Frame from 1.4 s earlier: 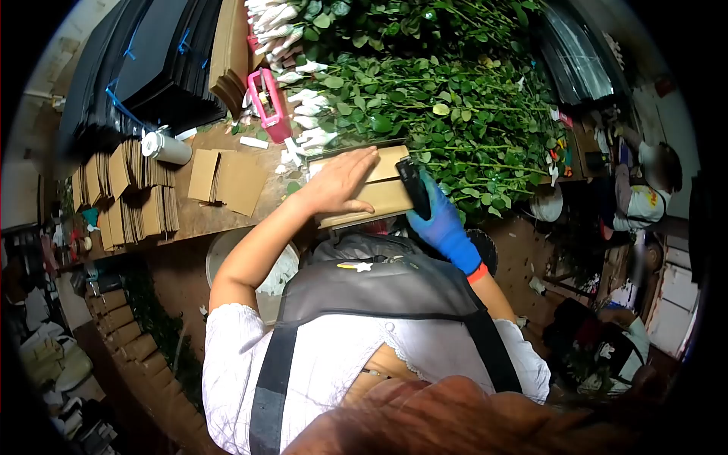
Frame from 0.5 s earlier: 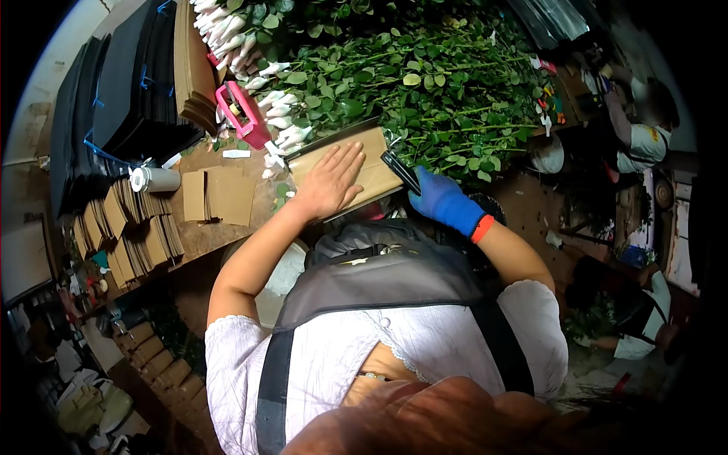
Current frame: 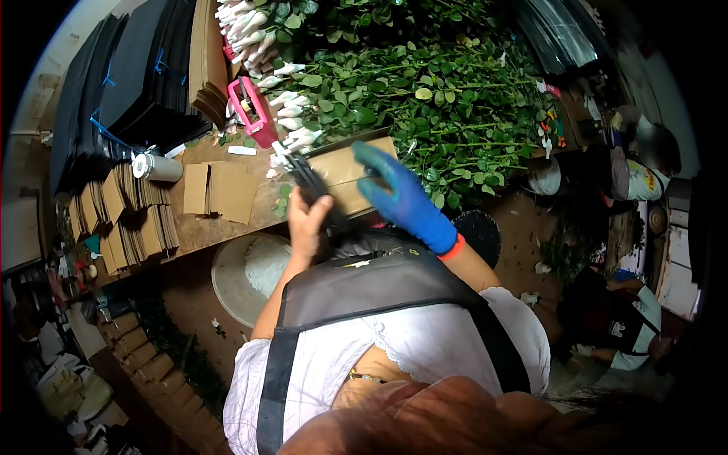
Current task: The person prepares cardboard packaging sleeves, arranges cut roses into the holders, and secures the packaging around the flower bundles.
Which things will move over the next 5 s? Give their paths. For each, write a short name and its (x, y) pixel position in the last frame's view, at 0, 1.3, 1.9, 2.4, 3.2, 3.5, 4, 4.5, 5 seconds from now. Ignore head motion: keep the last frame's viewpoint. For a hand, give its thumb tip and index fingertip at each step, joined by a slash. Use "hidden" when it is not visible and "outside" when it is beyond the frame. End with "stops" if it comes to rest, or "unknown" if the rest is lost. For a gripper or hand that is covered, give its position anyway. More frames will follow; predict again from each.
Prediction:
black stapler: (308, 182) (278, 186) stops
left hand: (327, 198)/(316, 183) (262, 139)/(261, 147) (332, 191)/(318, 206) (254, 124)/(249, 130) (250, 139)/(264, 150) (270, 136)/(276, 140) (405, 122)/(404, 111) (399, 122)/(413, 95) (276, 198)/(268, 188)
right hand: (361, 186)/(360, 150) (376, 178)/(368, 160) (343, 182)/(335, 172) (319, 164)/(311, 158) (273, 188)/(276, 193) (273, 196)/(281, 195) (440, 176)/(425, 181) (401, 199)/(398, 197) (322, 234)/(310, 219)

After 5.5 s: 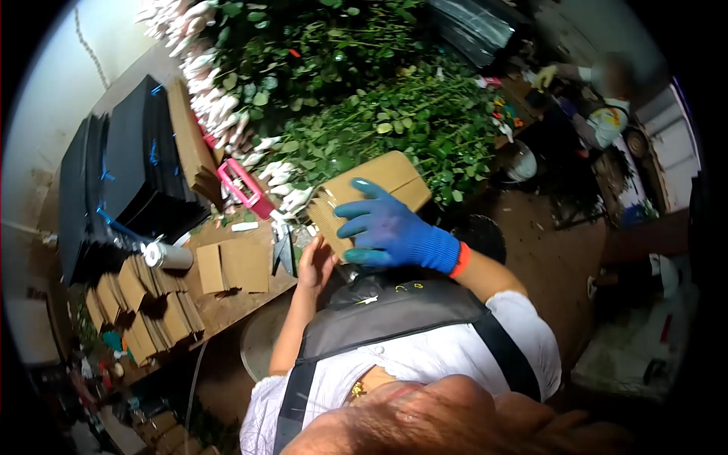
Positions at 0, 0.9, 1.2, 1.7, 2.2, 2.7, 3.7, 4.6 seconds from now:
rose bundle in brown cardboard sleeve: (371, 201) (598, 299) (611, 303) (625, 315) (612, 347) (583, 363) (623, 343) hidden
left hand: (318, 237)/(329, 224) (532, 304)/(555, 271) (559, 307)/(578, 275) (580, 316)/(591, 293) (596, 345)/(604, 340) (632, 354)/(646, 335) (613, 342)/(623, 329) (499, 390)/(510, 403)
right hand: (354, 252)/(362, 242) (587, 293)/(582, 268) (603, 301)/(603, 281) (602, 314)/(603, 297) (577, 352)/(578, 340) (506, 372)/(505, 370) (478, 338)/(475, 341) (432, 246)/(427, 231)

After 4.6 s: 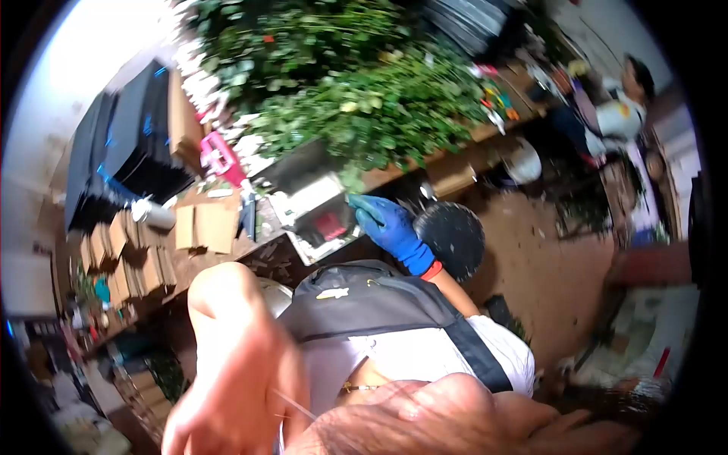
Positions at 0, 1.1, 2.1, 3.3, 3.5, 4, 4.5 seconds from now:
black corrugated sheet: hidden (68, 157) (309, 134) (293, 192) (293, 186) (310, 174) (312, 181)
small brown cardboard piece: hidden (216, 227) (216, 227) (216, 227) (216, 227) (213, 233) (277, 210)
left hand: (281, 349)/(249, 354) (72, 160)/(68, 155) (291, 148)/(324, 168) (312, 216)/(297, 187) (309, 217)/(296, 188) (316, 210)/(307, 188) (310, 214)/(309, 196)
right hand: (361, 215)/(355, 199) (286, 210)/(279, 195) (324, 67)/(304, 54) (275, 179)/(257, 161) (294, 230)/(277, 215) (218, 227)/(202, 228) (280, 211)/(278, 206)

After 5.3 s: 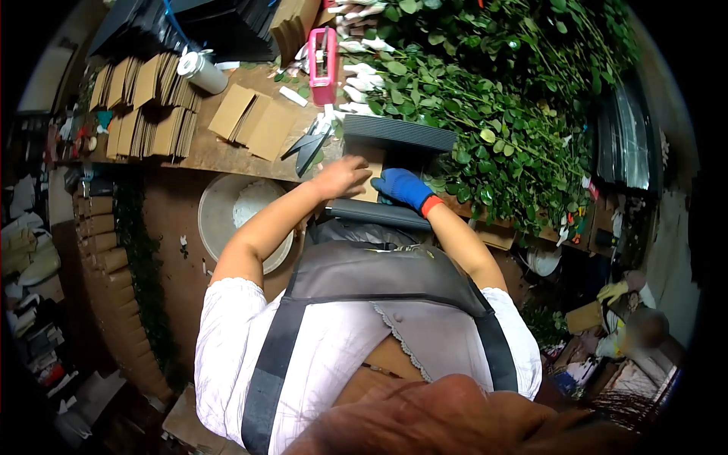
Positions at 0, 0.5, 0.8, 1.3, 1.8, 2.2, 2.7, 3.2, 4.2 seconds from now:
long-stemmed pink rose: hidden hidden hidden hidden hidden hidden (396, 110) (392, 186) (392, 186)
right hand: (374, 183)/(386, 188) (477, 177)/(473, 177) (484, 150)/(487, 149) (473, 107)/(473, 96) (481, 202)/(475, 190) (473, 129)/(472, 114) (497, 113)/(477, 91) (468, 160)/(465, 152) (469, 164)/(466, 151)

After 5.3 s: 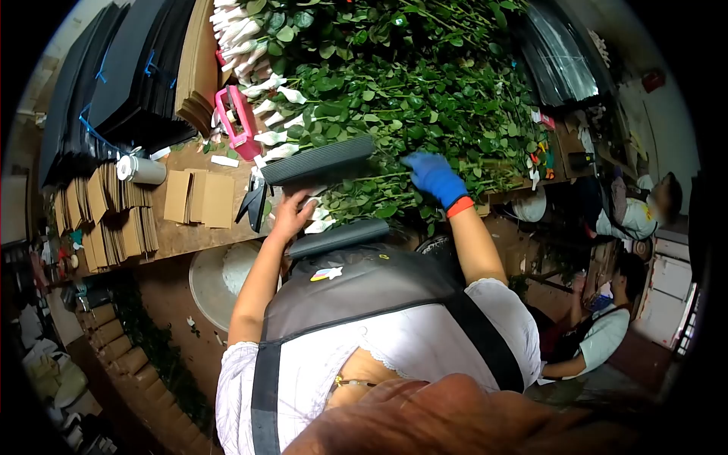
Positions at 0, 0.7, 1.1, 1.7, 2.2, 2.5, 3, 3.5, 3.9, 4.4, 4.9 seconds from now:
long-stemmed pink rose: (346, 199) (346, 199) (346, 199) (346, 199) (346, 199) (346, 199) (325, 194) stops
long-stemmed pink rose: hidden (353, 151) (330, 169) (308, 186) stops
left hand: (314, 205)/(308, 193) (314, 204)/(306, 196) (307, 200)/(299, 189) (297, 191)/(293, 191) (290, 196)/(282, 197) (270, 195)/(270, 196) (284, 203)/(286, 206) (300, 210)/(299, 216) (277, 222)/(272, 224) (304, 222)/(304, 229) (306, 224)/(300, 231)
right hand: (411, 171)/(403, 159) (450, 140)/(434, 121) (409, 171)/(400, 155) (329, 186)/(328, 174) (328, 189)/(327, 173) (329, 190)/(327, 172) (328, 200)/(332, 178) (332, 210)/(330, 181) (328, 210)/(333, 191) (332, 219)/(335, 213) (332, 221)/(335, 214)

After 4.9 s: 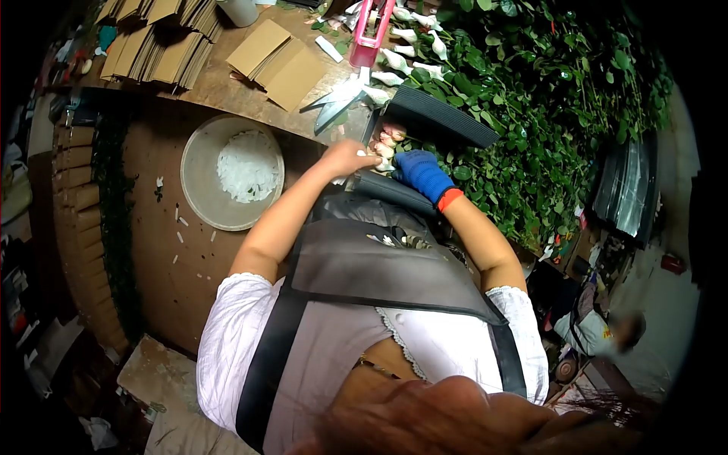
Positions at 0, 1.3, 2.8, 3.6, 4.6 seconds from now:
long-stemmed pink rose: (396, 143) (396, 143) (408, 154) (408, 153) (408, 146)
left hand: (377, 160)/(361, 162) (360, 161)/(373, 129) (398, 154)/(401, 141) (391, 148)/(395, 144) (393, 144)/(394, 143)
right hand: (396, 172)/(400, 168) (393, 176)/(400, 170) (409, 161)/(408, 149) stops

